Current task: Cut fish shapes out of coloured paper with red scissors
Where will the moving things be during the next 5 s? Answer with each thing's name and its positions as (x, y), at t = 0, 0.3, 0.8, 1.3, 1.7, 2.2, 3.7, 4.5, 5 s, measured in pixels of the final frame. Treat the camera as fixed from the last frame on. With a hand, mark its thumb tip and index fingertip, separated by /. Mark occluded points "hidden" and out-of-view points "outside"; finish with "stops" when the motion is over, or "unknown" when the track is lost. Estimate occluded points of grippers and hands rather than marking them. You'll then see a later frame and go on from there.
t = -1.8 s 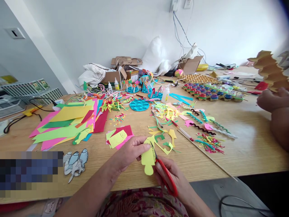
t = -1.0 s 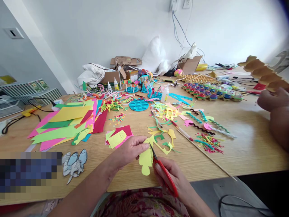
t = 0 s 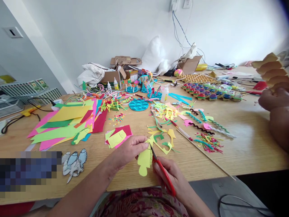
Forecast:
red scissors: (162, 170) (162, 170) (164, 172) (170, 171) (174, 164) (175, 157) (174, 154) (174, 153) (175, 156)
yellow paper fish cutout: (144, 160) (146, 161) (145, 164) (145, 159) (149, 149) (150, 142) (152, 141) (152, 142) (150, 142)
left hand: (152, 145)/(147, 151) (154, 147)/(148, 153) (155, 149)/(149, 155) (156, 150)/(148, 153) (161, 144)/(151, 146) (160, 137)/(152, 140) (161, 137)/(155, 140) (161, 136)/(158, 139) (160, 138)/(155, 142)
right hand: (153, 162)/(161, 177) (153, 161)/(161, 178) (155, 162)/(163, 178) (161, 162)/(169, 179) (165, 155)/(172, 171) (165, 149)/(170, 164) (165, 146)/(171, 160) (165, 144)/(172, 159) (164, 149)/(173, 162)

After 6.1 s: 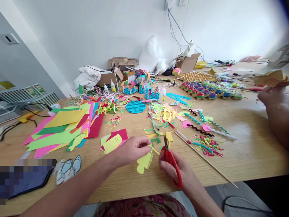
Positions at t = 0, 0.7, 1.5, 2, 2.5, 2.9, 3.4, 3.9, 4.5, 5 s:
red scissors: (171, 160) (159, 166) (165, 163) (164, 163) (166, 164) (149, 157) (157, 154) (158, 139) (151, 137) (149, 146)
yellow paper fish cutout: (145, 160) (142, 167) (72, 142) (71, 143) (68, 145) stops
yellow paper rectangle with fish outline: (112, 143) (112, 143) (112, 143) (112, 143) (112, 143) (113, 143) (114, 143) (120, 143) (128, 145) (124, 150)
thin yellow paper offcut: (156, 151) (149, 143) (147, 157) (147, 157) (147, 157) (147, 157) (147, 157) hidden hidden hidden
left hand: (153, 149)/(149, 152) (149, 152)/(146, 159) (82, 136)/(79, 135) (89, 133)/(91, 133) (114, 145)/(118, 137) (114, 141)/(118, 137) (115, 144)/(118, 137) (126, 137)/(122, 132) (138, 142)/(138, 137) (133, 145)/(134, 143)
right hand: (158, 161)/(161, 165) (146, 167)/(149, 165) (153, 162)/(155, 166) (152, 161)/(155, 167) (156, 161)/(159, 162) (153, 155)/(149, 154) (155, 154)/(155, 156) (143, 144)/(145, 142) (136, 142)/(141, 136) (138, 144)/(141, 149)

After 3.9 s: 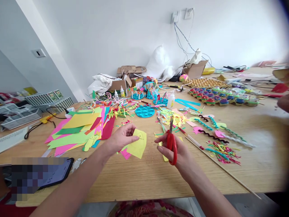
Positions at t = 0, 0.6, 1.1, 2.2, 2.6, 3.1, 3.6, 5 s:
red scissors: (172, 142) (166, 139) (164, 147) (171, 173) (170, 173) (170, 176) (169, 175) (172, 179)
yellow paper rectangle with fish outline: (137, 143) (145, 145) (142, 150) (145, 150) (146, 150) (145, 151) (145, 152) (147, 155)
left hand: (140, 139)/(136, 134) (153, 144)/(152, 139) (148, 146)/(149, 144) (153, 147)/(154, 145) (154, 147)/(154, 145) (151, 147)/(154, 146) (151, 148)/(154, 146) (156, 154)/(158, 149)
right hand: (158, 146)/(159, 144) (152, 143)/(156, 138) (154, 145)/(156, 150) (157, 164)/(163, 180) (159, 163)/(164, 182) (158, 167)/(165, 184) (157, 166)/(165, 184) (160, 170)/(169, 188)

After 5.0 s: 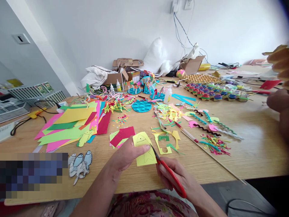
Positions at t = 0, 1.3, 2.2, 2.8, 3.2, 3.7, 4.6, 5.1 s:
yellow paper rectangle with fish outline: (144, 149) (145, 151) (146, 152) (146, 152) (148, 155) (147, 155) (147, 158) (147, 158)
left hand: (154, 148)/(156, 143) (153, 150)/(157, 142) (155, 147)/(157, 148) (153, 147)/(157, 146) (155, 148)/(158, 148) (154, 148)/(157, 148) (155, 149)/(156, 151) (154, 148)/(153, 152)

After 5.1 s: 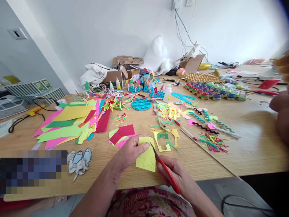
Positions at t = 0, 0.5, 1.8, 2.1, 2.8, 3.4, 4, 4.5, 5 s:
red scissors: (165, 169) (166, 169) (166, 169) (166, 169) (166, 171) (167, 173) (170, 174) stops
yellow paper rectangle with fish outline: (146, 155) (147, 155) (147, 157) (147, 159) (146, 161) (142, 163) (142, 165) (140, 165) (141, 163)
left hand: (153, 145)/(153, 149) (154, 146)/(154, 148) (154, 145)/(152, 149) (154, 146)/(151, 150) (154, 149)/(153, 154) (153, 152)/(149, 154) (156, 154)/(151, 155) stops
right hand: (156, 162)/(164, 177) (156, 160)/(164, 176) (156, 161)/(164, 176) (156, 161)/(163, 177) (157, 163)/(166, 178) (156, 166)/(167, 182) (159, 166)/(169, 183) (159, 168)/(171, 183) (161, 167)/(172, 183)

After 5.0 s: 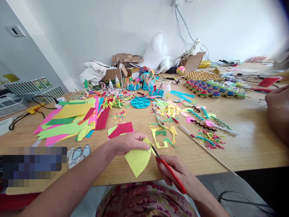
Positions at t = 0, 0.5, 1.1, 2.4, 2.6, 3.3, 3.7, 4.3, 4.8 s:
red scissors: (168, 169) (168, 169) (170, 171) (162, 162) (162, 162) (164, 163) stops
yellow paper rectangle with fish outline: (139, 159) (138, 159) (135, 157) (137, 134) (138, 134) stops
left hand: (153, 150)/(149, 151) (153, 151)/(149, 152) (152, 154)/(145, 152) (149, 134)/(149, 143) (150, 134)/(149, 142) (152, 137)/(150, 146) (152, 137)/(150, 146) stops
right hand: (157, 162)/(168, 178) (157, 163)/(169, 180) (157, 166)/(171, 180) (154, 152)/(158, 170) (155, 153)/(159, 169) (155, 154)/(159, 169) (155, 154)/(160, 168) (156, 154)/(163, 169) (155, 155)/(161, 171)

